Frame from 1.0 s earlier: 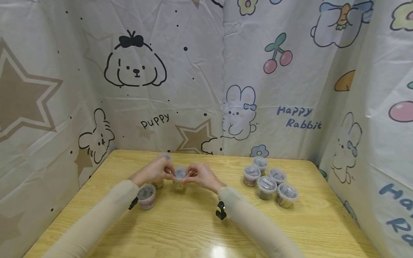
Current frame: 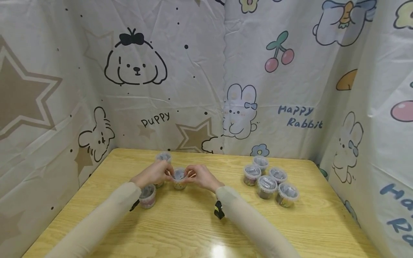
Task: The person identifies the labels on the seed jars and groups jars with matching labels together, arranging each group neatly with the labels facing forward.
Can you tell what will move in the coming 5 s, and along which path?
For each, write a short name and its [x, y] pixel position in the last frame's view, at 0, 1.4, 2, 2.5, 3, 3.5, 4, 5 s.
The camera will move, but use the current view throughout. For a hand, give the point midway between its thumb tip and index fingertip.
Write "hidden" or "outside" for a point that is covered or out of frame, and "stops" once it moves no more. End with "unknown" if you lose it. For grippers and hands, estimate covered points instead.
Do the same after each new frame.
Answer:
left hand: [175, 177] [191, 173] [209, 169] [220, 166] [231, 172] [240, 170] [245, 171] [241, 176]
right hand: [184, 179] [204, 170] [220, 170] [232, 169] [249, 167] [260, 165] [258, 165] [250, 169]

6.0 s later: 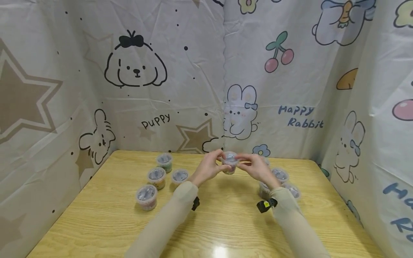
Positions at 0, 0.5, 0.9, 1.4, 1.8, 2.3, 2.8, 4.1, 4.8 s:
seed jar with purple label: [229, 163] [224, 163] [222, 164] [221, 164] [219, 164] [218, 164] stops
left hand: [227, 163] [221, 162] [220, 163] [218, 162] [216, 161] stops
right hand: [235, 160] [228, 160] [226, 161] [225, 160] [223, 161] [222, 161] stops

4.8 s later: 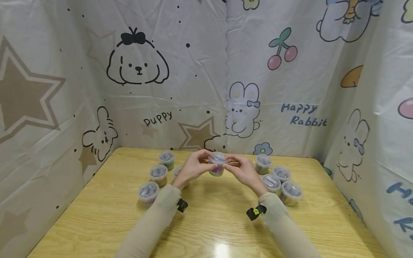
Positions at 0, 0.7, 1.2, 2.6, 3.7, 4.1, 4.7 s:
seed jar with purple label: [217, 164] [217, 165] [217, 166] [199, 175] [178, 194] [175, 196] [174, 197]
left hand: [215, 161] [213, 160] [213, 160] [195, 169] [173, 190] [169, 195] [168, 196]
right hand: [223, 162] [222, 160] [223, 160] [207, 170] [186, 192] [183, 197] [181, 197]

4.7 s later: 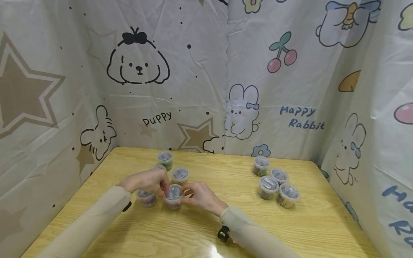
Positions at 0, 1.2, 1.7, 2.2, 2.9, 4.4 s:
dark seed jar with teal label: [268, 188] [268, 188] [268, 188] [268, 188] [268, 188] [257, 183]
left hand: [166, 196] [201, 178] [220, 173] [231, 171] [250, 180] [251, 185]
right hand: [180, 198] [209, 175] [227, 175] [240, 175] [268, 176] [257, 186]

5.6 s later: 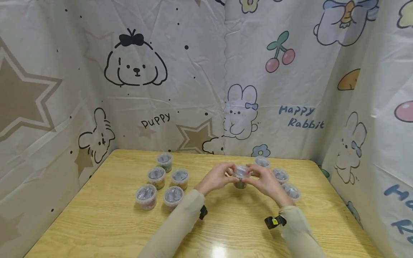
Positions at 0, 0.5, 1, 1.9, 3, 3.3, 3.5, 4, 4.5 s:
dark seed jar with teal label: [241, 177] [231, 172] [227, 170] [222, 167] [220, 169] [219, 166] [220, 166] [218, 170] [216, 168]
left hand: [236, 176] [228, 169] [225, 162] [219, 159] [218, 161] stops
right hand: [243, 176] [235, 168] [231, 163] [225, 159] stops

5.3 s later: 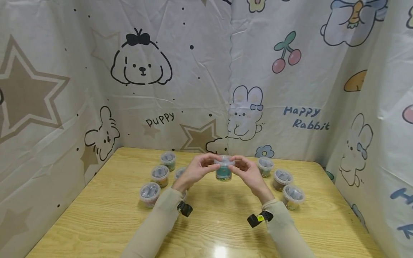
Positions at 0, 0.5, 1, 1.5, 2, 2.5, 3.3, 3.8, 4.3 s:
dark seed jar with teal label: [224, 168] [222, 167] [225, 168] [223, 166] [224, 162] [224, 165] [218, 160] [211, 159] [202, 159]
left hand: [220, 162] [219, 163] [221, 160] [219, 160] [221, 159] [221, 159] [215, 156] [208, 156] [198, 158]
right hand: [228, 163] [226, 161] [229, 162] [227, 159] [226, 158] [229, 160] [222, 157] [215, 157] [205, 157]

